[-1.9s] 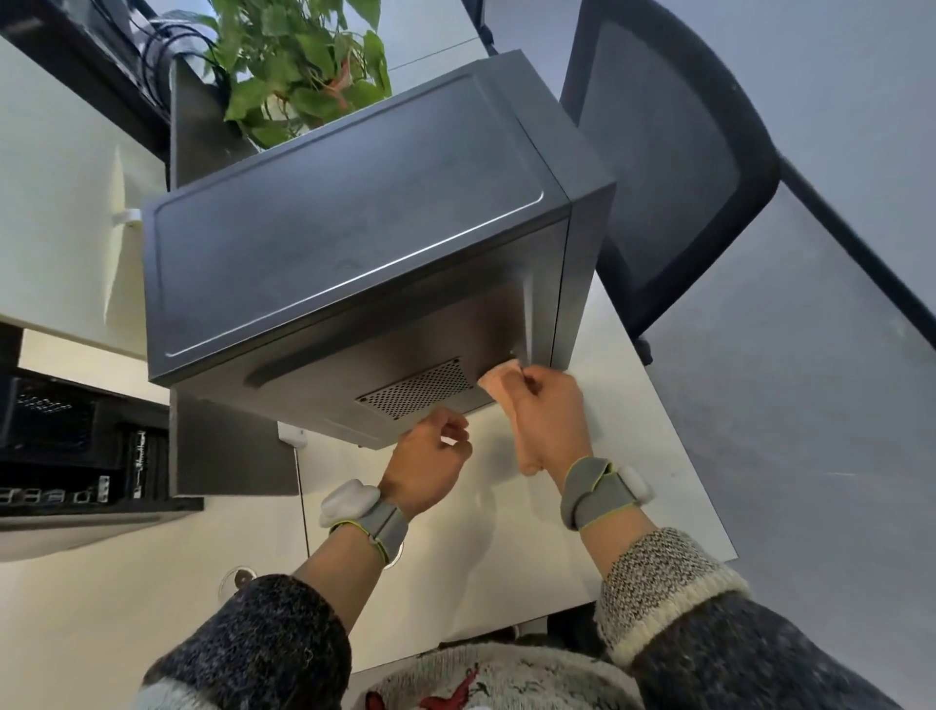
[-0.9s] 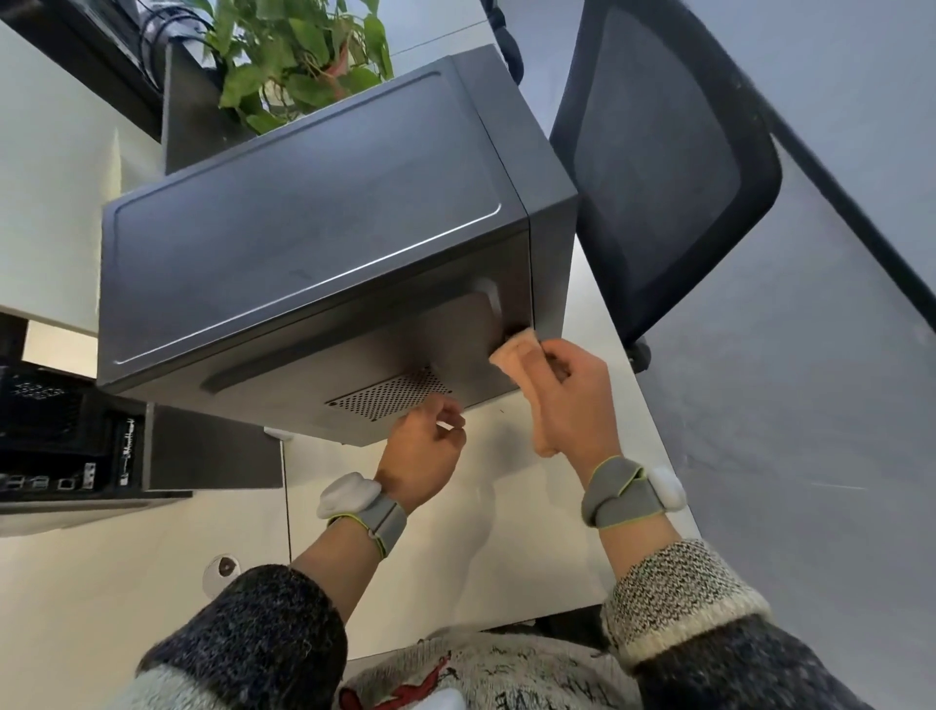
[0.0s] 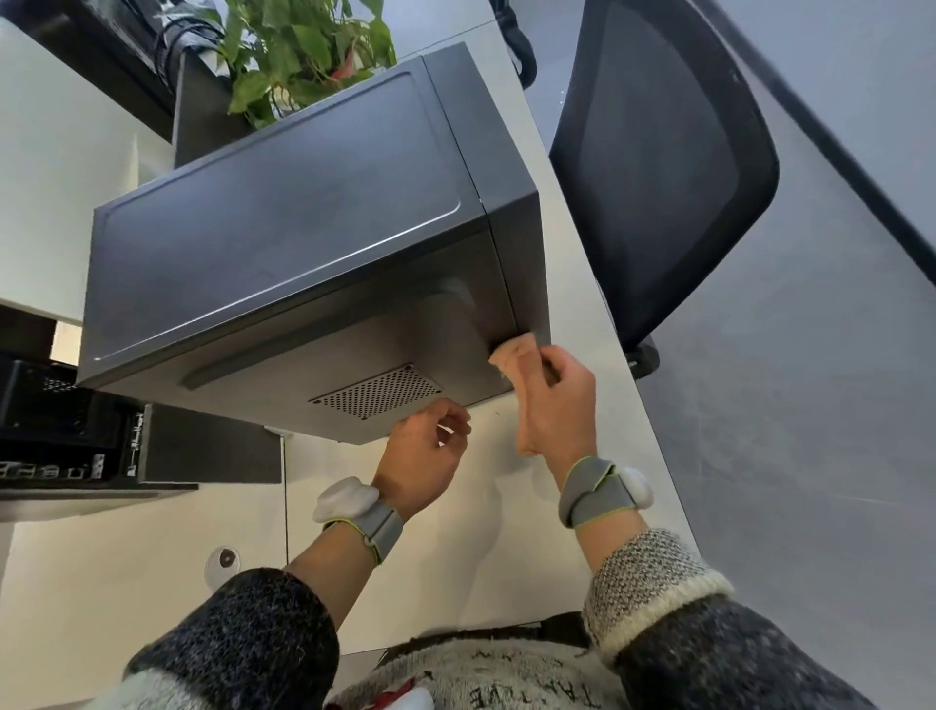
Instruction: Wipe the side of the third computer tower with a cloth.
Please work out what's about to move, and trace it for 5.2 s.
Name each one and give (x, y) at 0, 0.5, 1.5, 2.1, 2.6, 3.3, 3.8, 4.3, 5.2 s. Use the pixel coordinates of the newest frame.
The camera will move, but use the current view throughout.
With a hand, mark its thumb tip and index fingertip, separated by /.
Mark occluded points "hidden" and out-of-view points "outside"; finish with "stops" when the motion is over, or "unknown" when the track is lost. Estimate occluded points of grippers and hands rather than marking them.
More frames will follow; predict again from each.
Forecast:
peach-colored cloth: (519, 376) (531, 363) (537, 392) (542, 391) (528, 396) (524, 414) (510, 406) (475, 399) (458, 420)
left hand: (455, 435)/(470, 424) (456, 430)/(471, 421) (459, 450)/(470, 446) (452, 458)/(460, 455) (457, 456)/(463, 454) (457, 457)/(464, 455) (440, 463)/(447, 461) (443, 458)/(449, 458) (422, 468)/(430, 465)
right hand: (524, 344)/(519, 374) (537, 330)/(530, 353) (544, 360)/(538, 384) (548, 358)/(551, 388) (531, 364)/(533, 394) (527, 382)/(527, 404) (511, 368)/(515, 395) (481, 371)/(482, 393) (458, 391)/(461, 413)

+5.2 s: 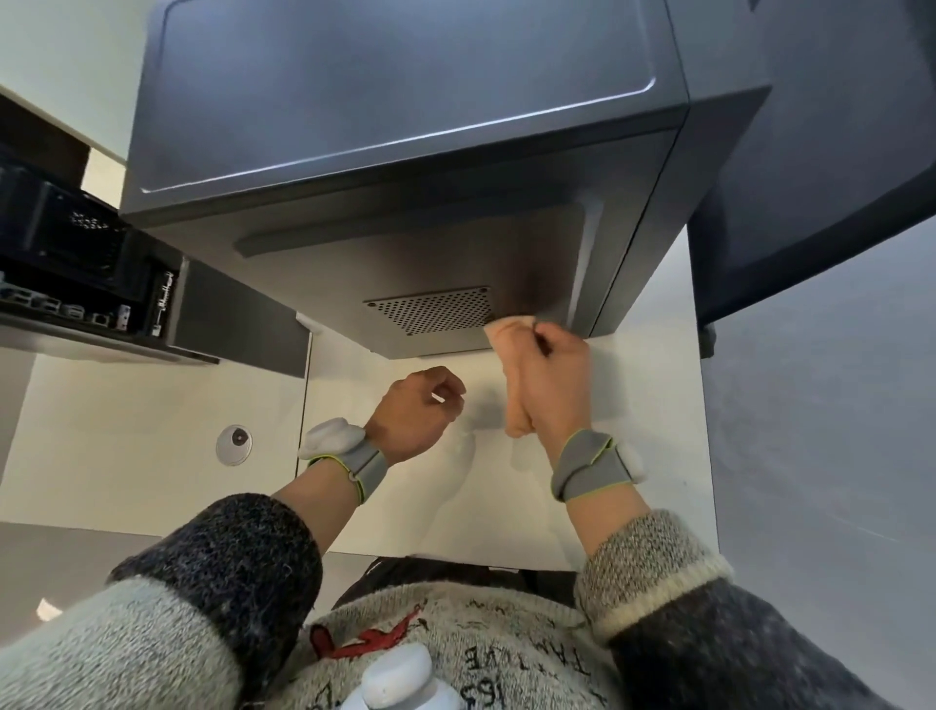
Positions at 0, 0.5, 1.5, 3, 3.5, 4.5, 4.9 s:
peach-colored cloth: (510, 360) (477, 368) (418, 378) (421, 388) (565, 385) (317, 481) (532, 436)
left hand: (458, 400)/(467, 399) (399, 396)/(406, 382) (359, 389)/(366, 358) (349, 401)/(361, 380) (378, 408)/(390, 391) (310, 424)/(319, 418) (423, 455)/(434, 457)
right hand: (517, 329)/(516, 353) (486, 338)/(477, 363) (426, 350)/(414, 370) (394, 365)/(427, 370) (576, 348)/(585, 368) (336, 481)/(315, 469) (552, 487)/(547, 429)

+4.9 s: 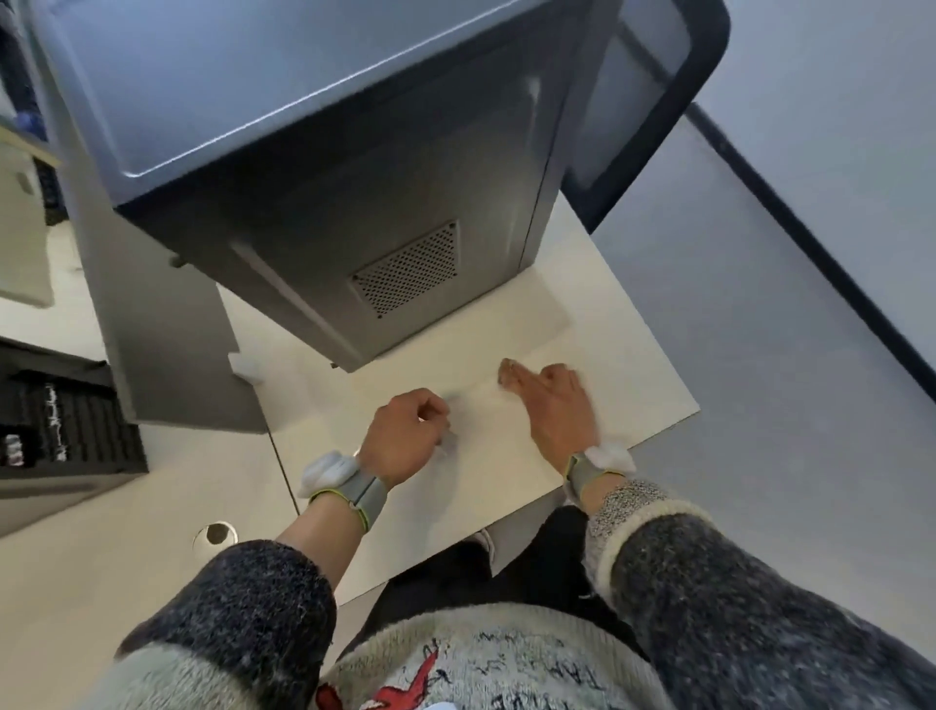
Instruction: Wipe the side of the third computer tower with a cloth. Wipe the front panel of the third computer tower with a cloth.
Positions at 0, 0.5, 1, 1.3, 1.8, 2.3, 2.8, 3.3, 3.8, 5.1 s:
peach-colored cloth: (510, 375) (698, 348) (658, 258) (658, 196) (596, 148) (648, 36) outside outside outside outside
left hand: (439, 423)/(449, 419) (539, 388)/(547, 384) (656, 267)/(646, 271) (654, 225)/(658, 213) (611, 138)/(601, 150) (624, 52)/(626, 42) outside outside outside outside
right hand: (548, 407)/(520, 362) (705, 367)/(695, 346) (670, 277)/(654, 242) (673, 199)/(669, 183) (618, 190)/(594, 141) (646, 14)/(636, 27) outside outside outside outside

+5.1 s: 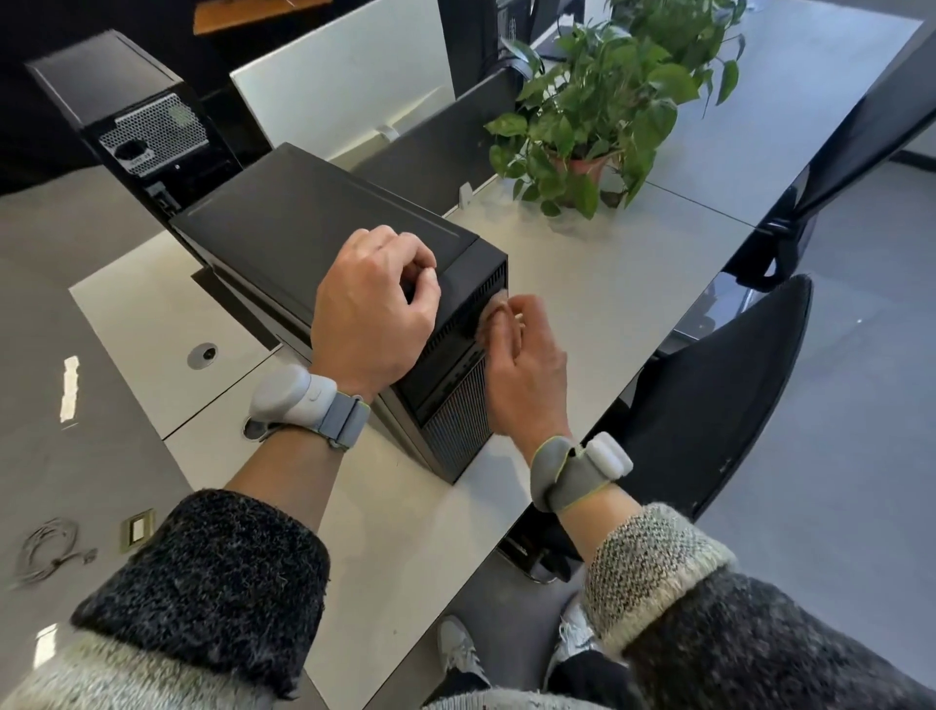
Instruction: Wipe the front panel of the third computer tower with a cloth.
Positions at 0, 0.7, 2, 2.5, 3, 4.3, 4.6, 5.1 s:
peach-colored cloth: (491, 325) (444, 404) (484, 394) (434, 439) (436, 434) (377, 493) (466, 437) (452, 454)
left hand: (425, 266)/(425, 275) (440, 264)/(438, 270) (453, 272)/(447, 277) (450, 272)/(446, 278) (450, 273)/(445, 280) (425, 352)/(396, 339) stops
right hand: (499, 313)/(499, 326) (451, 396)/(454, 406) (488, 371)/(488, 384) (437, 429)/(447, 448) (437, 427)/(446, 443) (381, 480)/(384, 494) (482, 396)/(480, 404) (463, 429)/(463, 434)

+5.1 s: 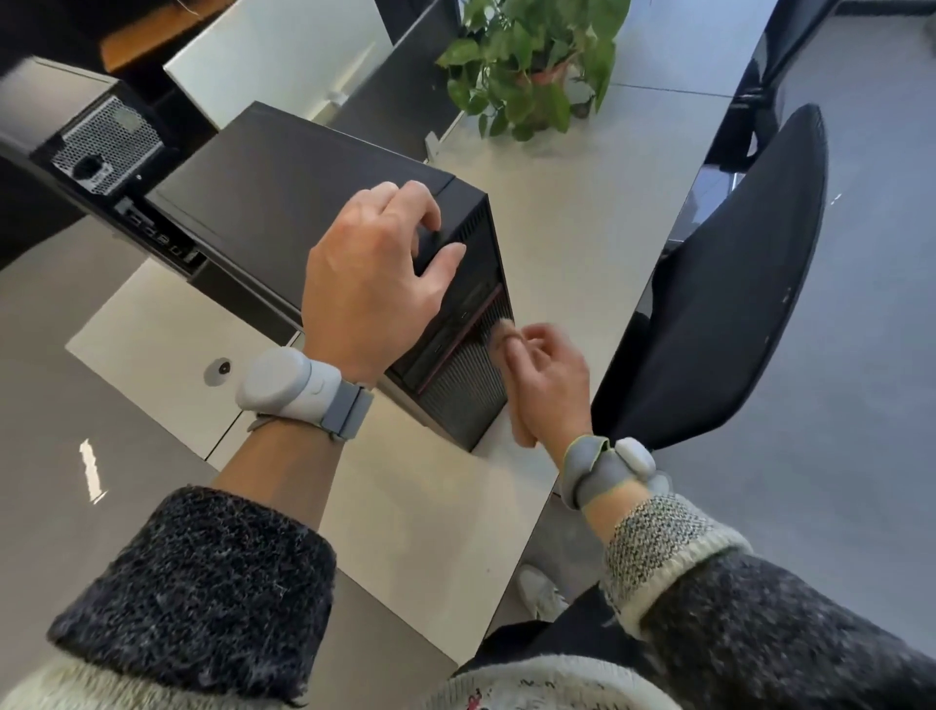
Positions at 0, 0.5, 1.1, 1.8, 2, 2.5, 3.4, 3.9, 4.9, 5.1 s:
peach-colored cloth: (506, 369) (490, 386) (500, 370) (516, 354) (460, 430) (490, 393) (482, 436) (460, 472) (491, 427) (477, 471)
right hand: (510, 340)/(512, 346) (492, 362)/(496, 372) (508, 333)/(510, 340) (533, 313)/(534, 315) (468, 384)/(468, 393) (508, 342)/(506, 348) (489, 391)/(488, 405) (464, 429)/(466, 439) (509, 380)/(503, 387) (484, 419)/(483, 429)

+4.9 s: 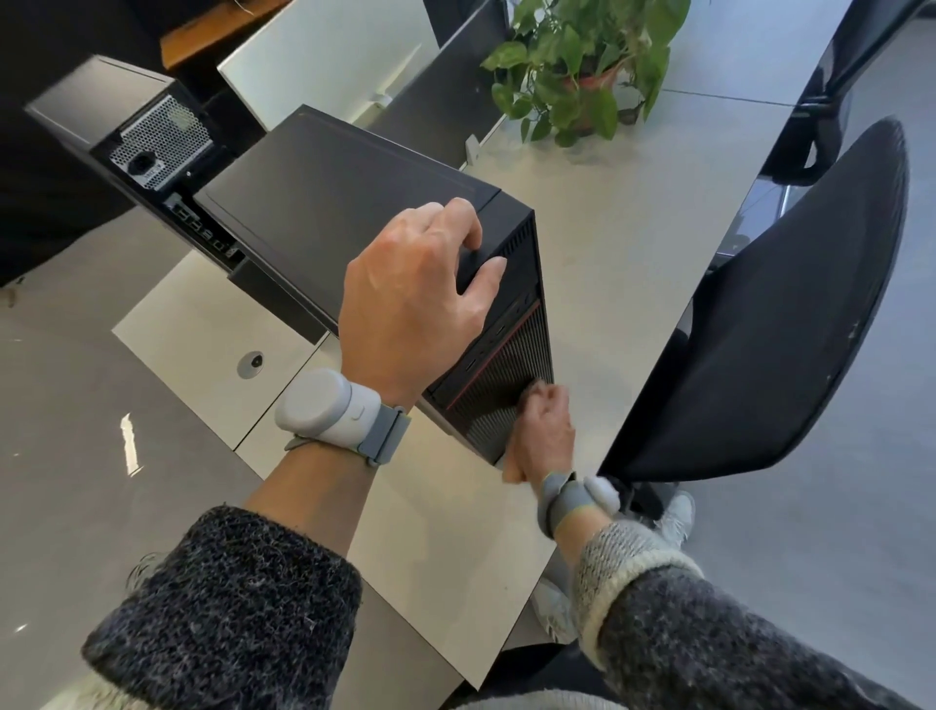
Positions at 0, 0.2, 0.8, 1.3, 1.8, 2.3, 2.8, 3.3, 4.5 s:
peach-colored cloth: (515, 442) (498, 487) (499, 490) (481, 507) (514, 466) (538, 433) (555, 414) (520, 466) (530, 441)
right hand: (536, 395)/(530, 402) (508, 434)/(506, 444) (511, 437)/(508, 447) (493, 452)/(484, 456) (524, 422)/(517, 427) (551, 391)/(548, 397) (563, 378)/(556, 386) (525, 429)/(518, 445) (535, 395)/(528, 408)

